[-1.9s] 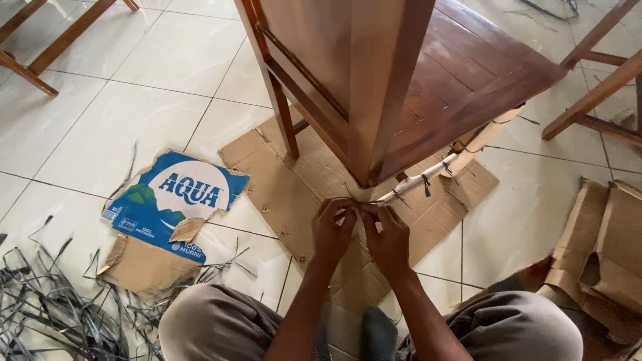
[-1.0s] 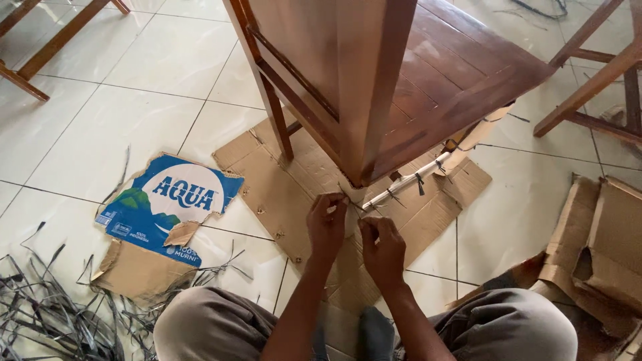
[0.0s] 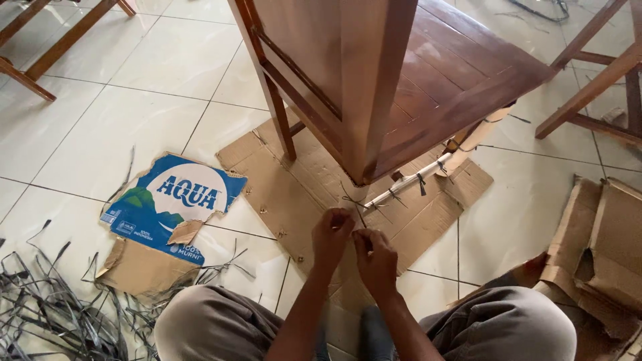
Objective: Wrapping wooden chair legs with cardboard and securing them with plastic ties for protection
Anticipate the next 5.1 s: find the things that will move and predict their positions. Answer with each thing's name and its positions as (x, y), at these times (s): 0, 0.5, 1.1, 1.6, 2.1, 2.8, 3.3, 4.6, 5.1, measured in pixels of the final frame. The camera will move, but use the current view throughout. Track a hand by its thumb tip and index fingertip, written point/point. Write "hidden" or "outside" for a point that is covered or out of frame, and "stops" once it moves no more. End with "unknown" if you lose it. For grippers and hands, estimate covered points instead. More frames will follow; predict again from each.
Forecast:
black plastic tie: hidden hidden hidden hidden hidden (336, 280) (341, 256) (354, 206) (353, 206)
left hand: (352, 220)/(346, 216) (323, 244)/(319, 242) (281, 284)/(275, 278) (266, 288)/(253, 272) (266, 280)/(255, 270) (338, 308)/(340, 306) (334, 258)/(340, 255) (341, 182)/(347, 194) (340, 189)/(348, 189)
right hand: (354, 234)/(358, 234) (327, 253)/(329, 254) (296, 291)/(300, 287) (300, 300)/(302, 295) (302, 292)/(305, 287) (337, 258)/(338, 258) (348, 254)/(347, 257) (368, 199)/(364, 198) (368, 194)/(365, 201)

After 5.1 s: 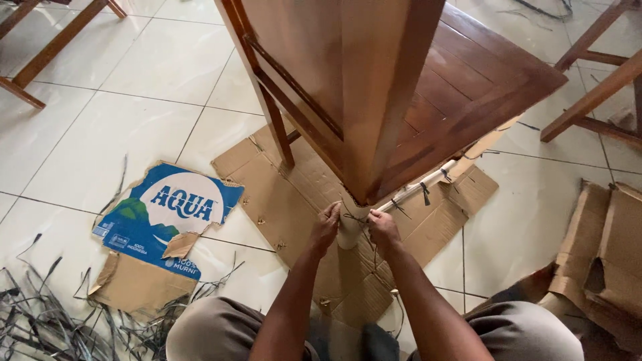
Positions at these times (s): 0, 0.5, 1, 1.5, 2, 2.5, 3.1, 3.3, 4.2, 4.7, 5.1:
black plastic tie: (353, 223) (352, 227) (350, 236) (348, 243) stops
left hand: (339, 206)/(347, 205) (338, 212)/(342, 209) (335, 235)/(334, 235) (343, 243)/(343, 241) (345, 248)/(347, 246) (346, 254)/(347, 250) (343, 254)/(343, 248) (344, 256)/(343, 246) (341, 253)/(342, 249) (339, 243)/(343, 246) (339, 243)/(342, 244)
right hand: (369, 210)/(365, 217) (371, 211)/(370, 216) (371, 228)/(370, 234) (353, 252)/(354, 251) (346, 260)/(345, 258) (350, 246)/(352, 243) (347, 249)/(351, 245) (348, 254)/(350, 249) (348, 256)/(352, 255) (349, 252)/(348, 253) (349, 248)/(354, 245)

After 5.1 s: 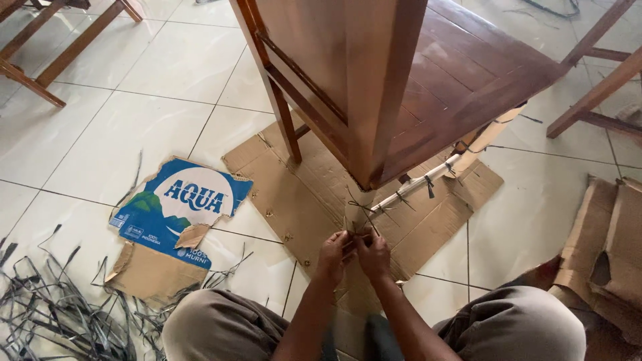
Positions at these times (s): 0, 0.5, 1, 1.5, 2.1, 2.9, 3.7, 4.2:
left hand: (345, 233)/(348, 234) (347, 246)/(350, 234) (345, 232)/(343, 231) (344, 221)/(345, 222) (342, 221)/(342, 221) (351, 237)/(350, 229) (351, 234)/(350, 224) (352, 229)/(353, 228)
right hand: (354, 237)/(359, 235) (356, 240)/(355, 239) (363, 236)/(368, 236) (372, 231)/(374, 233) (371, 231)/(373, 235) (361, 233)/(359, 227) stops

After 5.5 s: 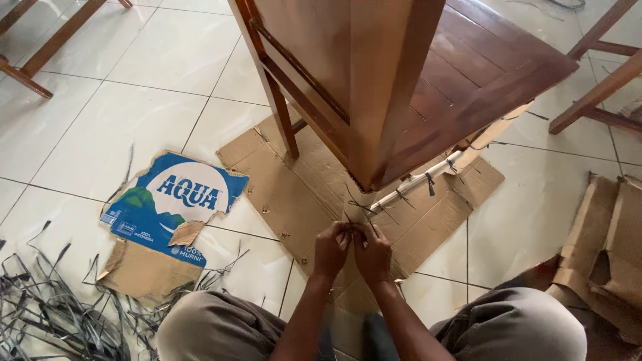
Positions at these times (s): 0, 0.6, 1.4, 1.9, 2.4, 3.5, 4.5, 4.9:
right hand: (354, 233)/(355, 230) (355, 235)/(353, 233) (355, 237)/(354, 233) (356, 236)/(355, 233) (359, 233)/(363, 232) (357, 247)/(359, 246) (354, 264)/(354, 261) (353, 276)/(354, 273)

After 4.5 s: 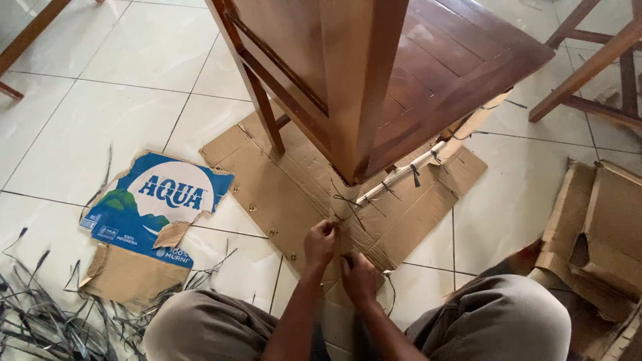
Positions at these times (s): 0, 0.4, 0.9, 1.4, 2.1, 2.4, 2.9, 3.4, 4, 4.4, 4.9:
black plastic tie: (338, 225) (338, 224) (338, 225) (350, 216) stops
black plastic tie: hidden hidden hidden hidden hidden hidden (191, 287) (253, 269) (293, 260) (336, 262) (371, 266)
left hand: (339, 226)/(336, 227) (332, 237)/(331, 237) (330, 244)/(329, 244) (312, 269)/(310, 270) (247, 312)/(241, 308) (215, 308)/(202, 303) (202, 292)/(198, 285) (241, 263)/(235, 260) (289, 257)/(288, 259) (323, 246)/(324, 247) (357, 249)/(356, 250)
right hand: (343, 260)/(344, 257) (343, 271)/(344, 269) (342, 272)/(344, 269) (317, 281)/(316, 278) (266, 313)/(268, 311) (272, 321)/(275, 317) (289, 314)/(291, 310) (280, 281)/(281, 280) (297, 263)/(301, 264) (345, 272)/(348, 275) (384, 280)/(383, 285)

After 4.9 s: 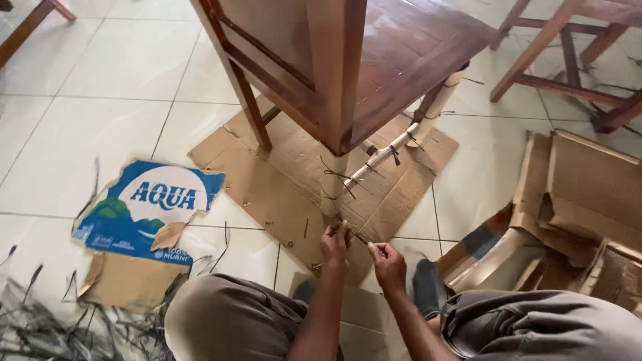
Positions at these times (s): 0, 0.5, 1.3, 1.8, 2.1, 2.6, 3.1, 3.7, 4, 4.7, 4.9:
black plastic tie: (359, 237) (360, 230) (350, 198) (348, 207) (346, 211) (343, 221) (344, 219) stops
left hand: (345, 224)/(344, 226) (328, 217)/(327, 218) (327, 198)/(323, 211) (327, 203)/(326, 203) (331, 209)/(328, 209) (337, 220)/(339, 220) (337, 223)/(337, 221) (341, 225)/(341, 222) (337, 223)/(337, 216) (336, 214)/(336, 213) (330, 215)/(335, 217)
right hand: (372, 247)/(372, 252) (389, 226)/(390, 232) (363, 197)/(364, 200) (361, 206)/(362, 209) (359, 217)/(358, 219) (346, 225)/(347, 224) (349, 221)/(351, 221) (342, 217)/(343, 216) (346, 216)/(347, 211) stops

